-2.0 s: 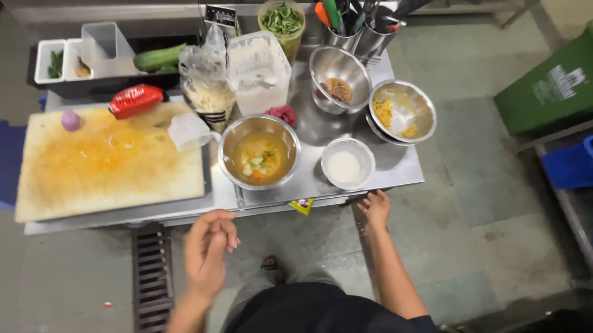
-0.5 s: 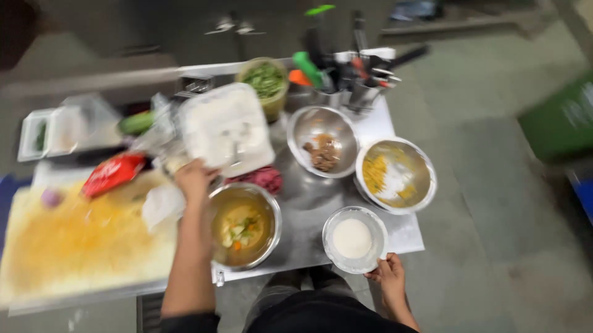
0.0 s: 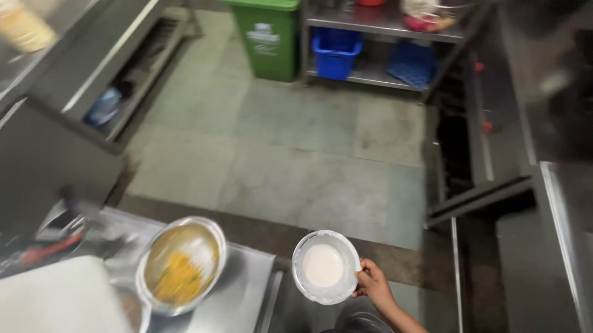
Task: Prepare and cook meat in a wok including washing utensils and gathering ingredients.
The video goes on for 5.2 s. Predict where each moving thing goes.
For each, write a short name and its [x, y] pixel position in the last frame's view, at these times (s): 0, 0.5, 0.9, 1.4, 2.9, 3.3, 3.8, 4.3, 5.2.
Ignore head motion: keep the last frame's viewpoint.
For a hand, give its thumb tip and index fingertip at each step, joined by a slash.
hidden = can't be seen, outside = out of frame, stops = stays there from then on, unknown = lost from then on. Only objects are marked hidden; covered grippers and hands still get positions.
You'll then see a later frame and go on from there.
square plastic flour container with spoon: [202, 250] [345, 101] outside outside outside hidden hidden hidden hidden
round plastic tub of white liquid: [325, 266] [476, 164] [469, 67] outside outside hidden hidden hidden hidden
steel bowl of meat: [132, 310] [132, 310] [132, 310] [132, 310] [132, 310] [132, 310] [132, 310] [132, 310] [122, 302]
steel bowl of yellow shredded food: [182, 265] [182, 265] [182, 265] [182, 265] [182, 265] [182, 265] [182, 265] [182, 265] [201, 241]
right hand: [358, 271]/[357, 272] [501, 182]/[497, 183] [488, 82]/[485, 83] outside outside [376, 38]/[369, 52] [319, 150]/[316, 163] [198, 210]/[192, 217] [225, 230]/[227, 227]

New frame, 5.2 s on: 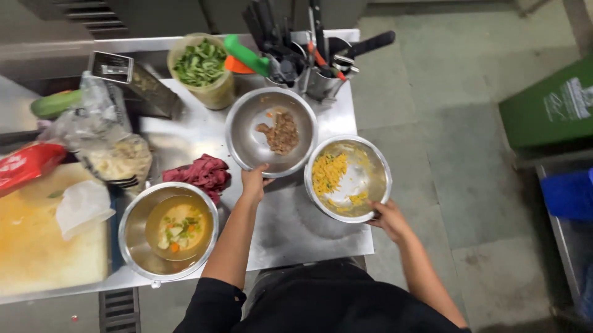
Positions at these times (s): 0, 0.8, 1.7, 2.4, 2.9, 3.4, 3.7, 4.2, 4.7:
steel bowl of meat: [271, 132] [248, 169] [256, 251] [259, 252] [338, 261] [552, 307] outside outside outside
steel bowl of yellow shredded food: [348, 179] [348, 195] [344, 164] [266, 152] stops
left hand: [267, 165]/[260, 158] [246, 203]/[221, 193] [249, 282]/[241, 275] [248, 284]/[245, 274] [308, 292]/[302, 271] [515, 301]/[515, 288] outside outside outside
right hand: [372, 201]/[370, 197] [371, 225]/[375, 232] [378, 196]/[374, 190] [302, 219]/[297, 216] [368, 293]/[360, 272] outside outside outside outside

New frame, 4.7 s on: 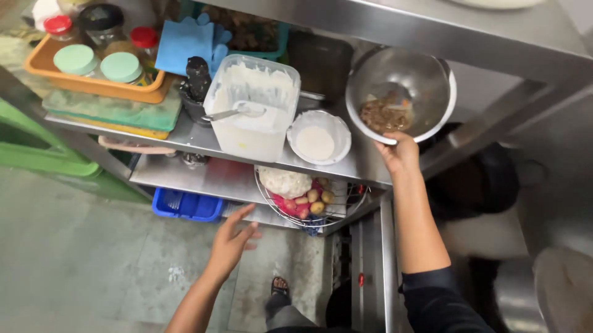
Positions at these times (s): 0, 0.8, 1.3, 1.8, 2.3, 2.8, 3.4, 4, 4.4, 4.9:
left hand: [255, 225]/[252, 205] outside outside outside unknown
right hand: [388, 134]/[384, 128] [243, 275]/[234, 276] outside unknown

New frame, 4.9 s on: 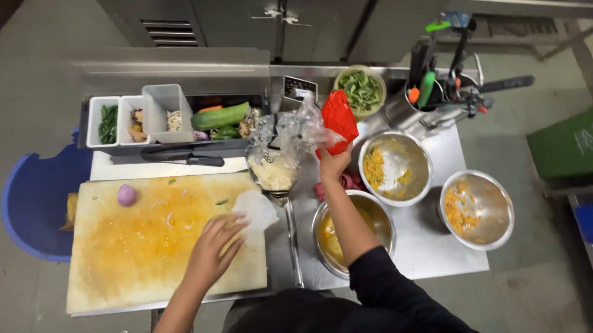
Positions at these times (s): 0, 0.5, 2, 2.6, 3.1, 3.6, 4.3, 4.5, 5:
red plastic packet: [337, 122] [347, 98] hidden hidden hidden hidden hidden hidden hidden
left hand: [245, 241]/[248, 223] [198, 284]/[197, 265] outside outside outside outside outside outside outside
right hand: [325, 142]/[340, 134] [335, 140]/[343, 132] [217, 213]/[216, 208] outside outside outside outside outside outside

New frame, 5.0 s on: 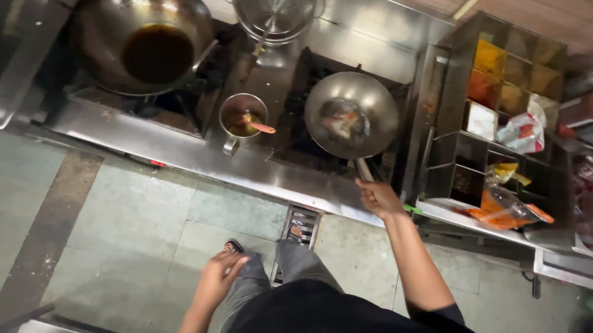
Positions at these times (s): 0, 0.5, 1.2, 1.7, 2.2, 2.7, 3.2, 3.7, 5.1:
small steel wok with crab pieces: [351, 115] [357, 110] [347, 110] [356, 115] [244, 65] outside outside outside outside
left hand: [246, 259]/[246, 257] [331, 185]/[341, 194] [341, 165]/[333, 174] [343, 196]/[331, 199] [283, 187]/[267, 195] [71, 252]/[61, 274] outside outside outside
right hand: [359, 180]/[367, 186] [352, 176]/[342, 184] [418, 256]/[409, 253] [417, 238]/[406, 235] [385, 209]/[378, 203] [236, 199]/[229, 192] [107, 197]/[103, 195] [18, 80]/[17, 78] outside

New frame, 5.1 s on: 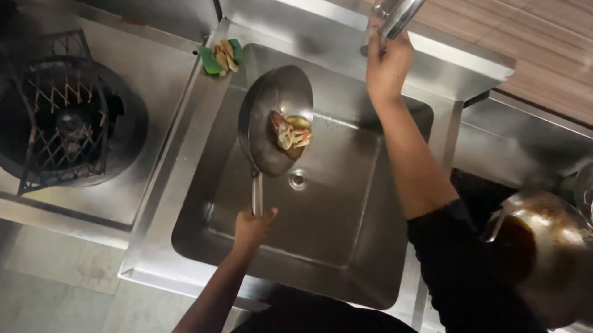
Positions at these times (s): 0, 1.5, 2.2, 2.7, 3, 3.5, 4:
small steel wok with crab pieces: [276, 120] [279, 147] [273, 178] [278, 167] [279, 165] [281, 172] [281, 172]
sink tap handle: [382, 20] [358, 39] [376, 45] hidden hidden hidden hidden
left hand: [274, 210]/[266, 217] [283, 206]/[272, 212] [280, 219]/[269, 223] [288, 211]/[284, 218] [296, 216]/[295, 225] [292, 191]/[290, 189] [332, 85]/[336, 80]
right hand: [372, 31]/[373, 20] [345, 56]/[354, 49] [314, 144]/[305, 145] [315, 144]/[308, 143] [315, 141]/[310, 139] [316, 133]/[308, 127] [405, 293]/[404, 288]

